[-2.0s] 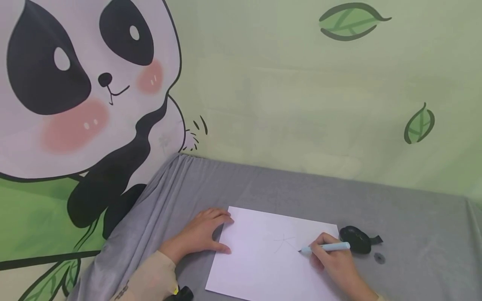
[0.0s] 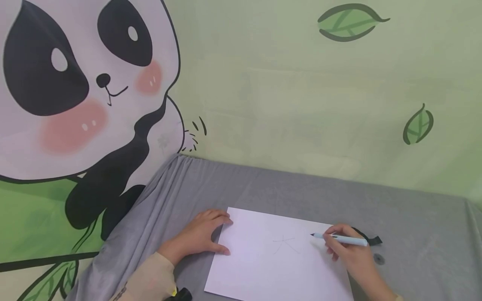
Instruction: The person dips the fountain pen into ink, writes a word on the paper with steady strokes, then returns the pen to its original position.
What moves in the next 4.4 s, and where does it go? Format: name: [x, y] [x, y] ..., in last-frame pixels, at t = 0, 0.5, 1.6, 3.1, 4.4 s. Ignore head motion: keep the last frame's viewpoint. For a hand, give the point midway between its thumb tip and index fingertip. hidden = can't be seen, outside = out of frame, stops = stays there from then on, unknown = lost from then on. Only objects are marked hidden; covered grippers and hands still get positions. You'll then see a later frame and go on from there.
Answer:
light blue fountain pen: [340, 239] [357, 236] [389, 247] [382, 249] [379, 256]
right hand: [315, 228] [332, 222] [367, 230] [368, 241] [366, 248]

